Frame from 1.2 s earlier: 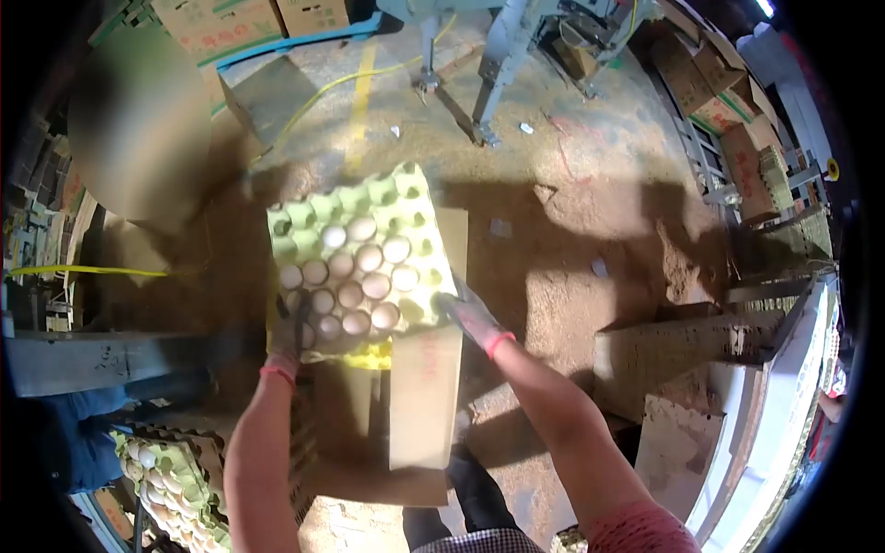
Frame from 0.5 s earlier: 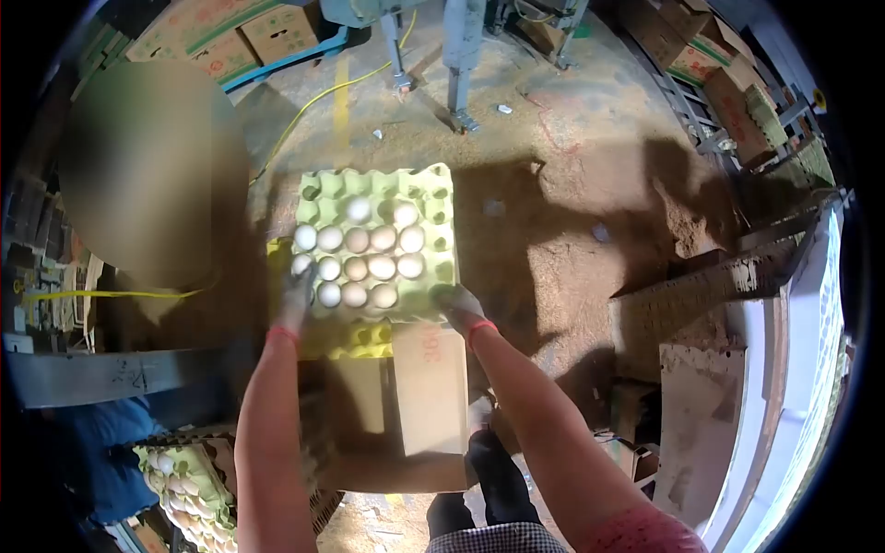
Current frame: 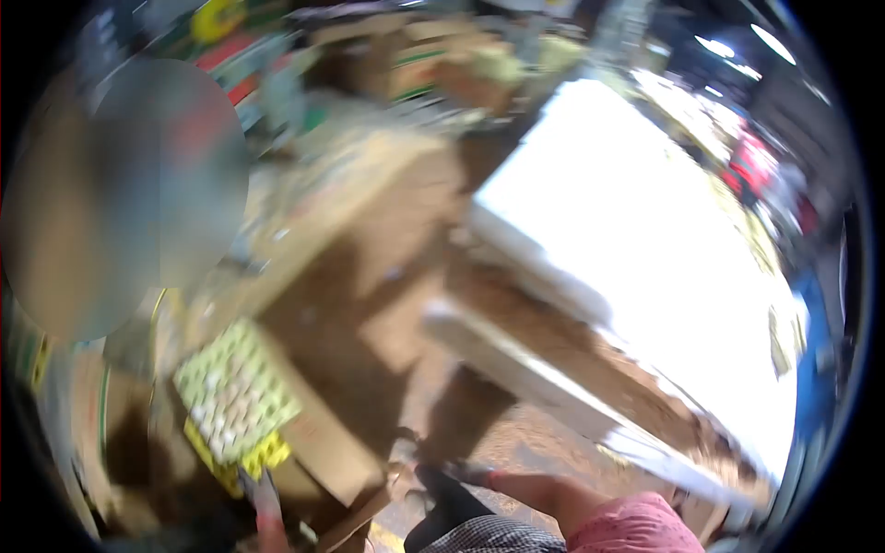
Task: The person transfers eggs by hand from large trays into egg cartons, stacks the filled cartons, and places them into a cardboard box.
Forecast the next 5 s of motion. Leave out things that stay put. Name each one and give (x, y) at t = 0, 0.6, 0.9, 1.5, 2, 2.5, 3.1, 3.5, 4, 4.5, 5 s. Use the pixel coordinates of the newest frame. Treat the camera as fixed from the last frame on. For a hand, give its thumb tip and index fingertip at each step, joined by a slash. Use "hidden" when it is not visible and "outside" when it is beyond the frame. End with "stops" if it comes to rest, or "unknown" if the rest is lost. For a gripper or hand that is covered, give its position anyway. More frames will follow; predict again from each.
stack of yellow-green egg trays: hidden (780, 338) (780, 338) (780, 338) (786, 336) (795, 388) outside (565, 540) (556, 512) (580, 527) (580, 527)
yellow-green tray of eggs: hidden hidden hidden hidden hidden hidden hidden (642, 465) (642, 465) (638, 455) (595, 499)
left hand: (265, 467)/(237, 461) (655, 450)/(646, 440) (750, 435)/(749, 426) (783, 330)/(775, 329) (795, 323)/(783, 323) (782, 402)/(778, 394) outside outside (510, 528)/(499, 524) (627, 442)/(617, 433) (580, 529)/(560, 520)
right hand: (440, 470)/(440, 459) outside (745, 500)/(744, 497) (800, 367)/(793, 366) (789, 351)/(786, 351) (796, 386)/(794, 375) outside (576, 517)/(569, 517) (580, 492)/(574, 474) (642, 464)/(640, 452) (611, 475)/(603, 470)

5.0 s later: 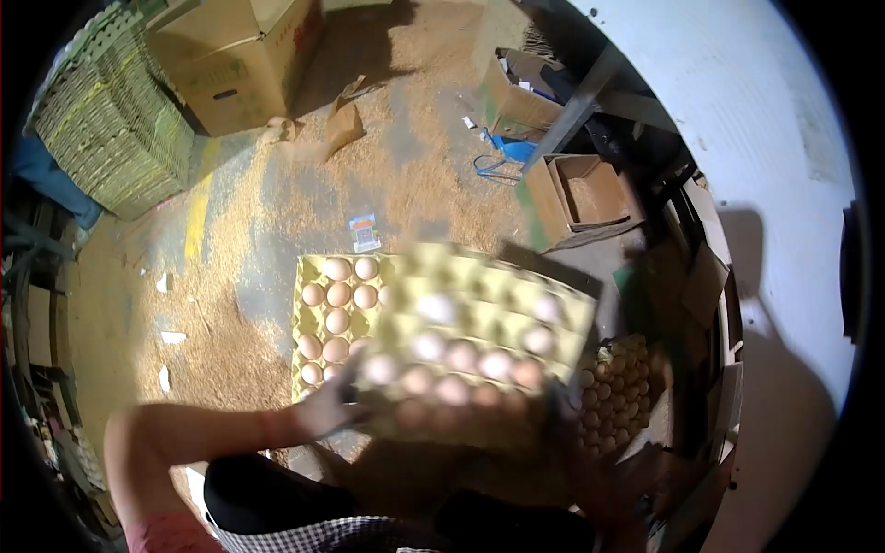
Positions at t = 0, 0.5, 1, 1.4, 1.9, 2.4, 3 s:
stack of yellow-green egg trays: (339, 321) hidden hidden hidden (561, 421) (577, 427) hidden
yellow-green tray of eggs: (473, 346) (366, 331) (366, 330) (581, 391) (612, 399) (617, 390) hidden
left hand: (378, 413)/(369, 349) (271, 310)/(309, 315) (345, 319)/(363, 308) (544, 354)/(559, 341) (611, 349)/(618, 344) (556, 373)/(574, 352) (319, 180)/(330, 183)
right hand: (540, 378)/(532, 355) (456, 319)/(422, 319) (459, 316)/(436, 315) (598, 393)/(575, 378) (600, 407)/(584, 392) (617, 421)/(605, 402) (706, 458)/(683, 434)

